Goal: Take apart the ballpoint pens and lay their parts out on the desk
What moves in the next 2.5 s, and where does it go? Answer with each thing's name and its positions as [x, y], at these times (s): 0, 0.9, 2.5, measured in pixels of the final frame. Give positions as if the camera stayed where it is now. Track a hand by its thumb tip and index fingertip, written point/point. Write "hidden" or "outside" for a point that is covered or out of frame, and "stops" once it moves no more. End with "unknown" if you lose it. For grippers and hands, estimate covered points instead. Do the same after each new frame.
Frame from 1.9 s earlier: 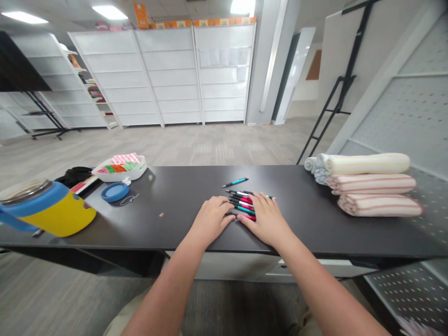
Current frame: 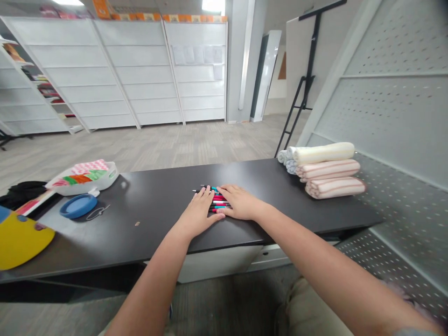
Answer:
bunch of colored ballpoint pens: [218, 201] [217, 193] [234, 186]
left hand: [224, 215]/[215, 191] [213, 205]/[208, 185] [211, 211]/[213, 202]
right hand: [217, 211]/[216, 189] [221, 201]/[220, 185] [254, 208]/[257, 189]

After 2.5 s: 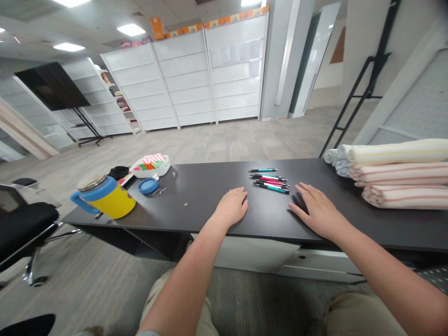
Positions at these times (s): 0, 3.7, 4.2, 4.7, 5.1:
small crumpled white tissue: hidden [238, 177] [217, 169] [203, 174] [188, 180]
left hand: [247, 202]/[249, 194] [231, 179]/[232, 180] [210, 172]/[211, 176] [179, 177]/[177, 178] [239, 204]/[234, 200]

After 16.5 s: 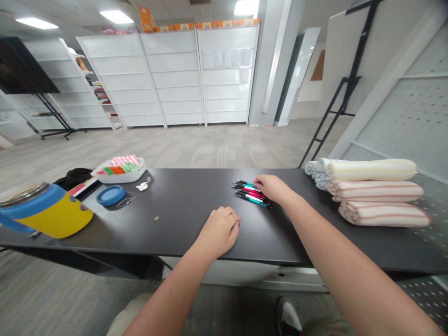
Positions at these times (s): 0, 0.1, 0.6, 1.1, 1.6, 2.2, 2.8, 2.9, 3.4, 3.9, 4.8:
bunch of colored ballpoint pens: [252, 193] [252, 194] [236, 190] [187, 190] [176, 191] [180, 193] stops
white pen with black grip: hidden hidden hidden hidden hidden [233, 227] [284, 301] [285, 302] [269, 287] [273, 291] [273, 291]
left hand: [236, 224]/[240, 225] [236, 224]/[240, 225] [234, 228]/[236, 227] [195, 213]/[199, 216] [163, 207]/[166, 203] [201, 209]/[202, 207] [289, 284]/[290, 287] [289, 284]/[292, 287] [268, 259]/[270, 261] [274, 262]/[275, 265] [276, 263]/[276, 266]
right hand: [255, 184]/[254, 186] [251, 190]/[252, 187] [235, 197]/[237, 191] [184, 196]/[186, 189] [165, 193]/[175, 190] [231, 238]/[235, 245] [283, 317]/[274, 303] [288, 327]/[280, 319] outside outside outside

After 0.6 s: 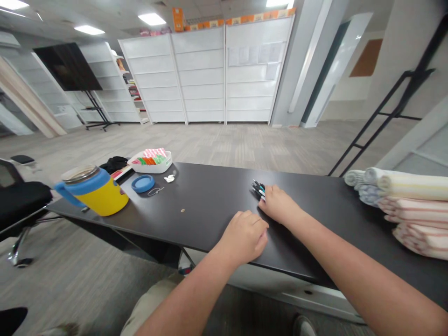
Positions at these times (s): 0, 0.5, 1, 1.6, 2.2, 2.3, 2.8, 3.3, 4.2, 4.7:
bunch of colored ballpoint pens: [260, 191] [209, 185] [198, 185] [201, 187] stops
white pen with black grip: hidden hidden hidden [267, 231] [326, 324] [327, 325] [305, 303] [311, 309] stops
left hand: [264, 232]/[266, 231] [225, 210]/[229, 214] [191, 199]/[194, 196] [231, 207]/[231, 205] [335, 307]/[334, 310] [335, 307]/[335, 310] [306, 272]/[305, 275] [314, 277]/[312, 280] [316, 279]/[313, 282] [317, 281]/[314, 283]
right hand: [263, 199]/[264, 193] [209, 192]/[211, 184] [192, 186]/[200, 184] [265, 242]/[268, 250] outside/[311, 322] outside unknown

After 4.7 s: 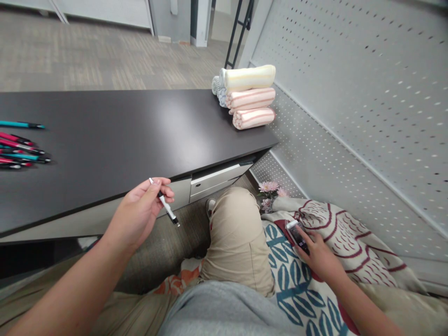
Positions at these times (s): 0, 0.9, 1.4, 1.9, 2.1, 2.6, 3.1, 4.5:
black smartphone: [299, 236] [303, 241] [303, 240] [303, 238] [304, 238] [327, 234] [330, 238] [315, 232]
right hand: [297, 245]/[298, 227] [304, 257]/[312, 236] [304, 256]/[309, 239] [301, 250]/[310, 238] [299, 248]/[313, 237] [316, 235]/[320, 235] [341, 241]/[325, 233] [319, 241]/[312, 227]

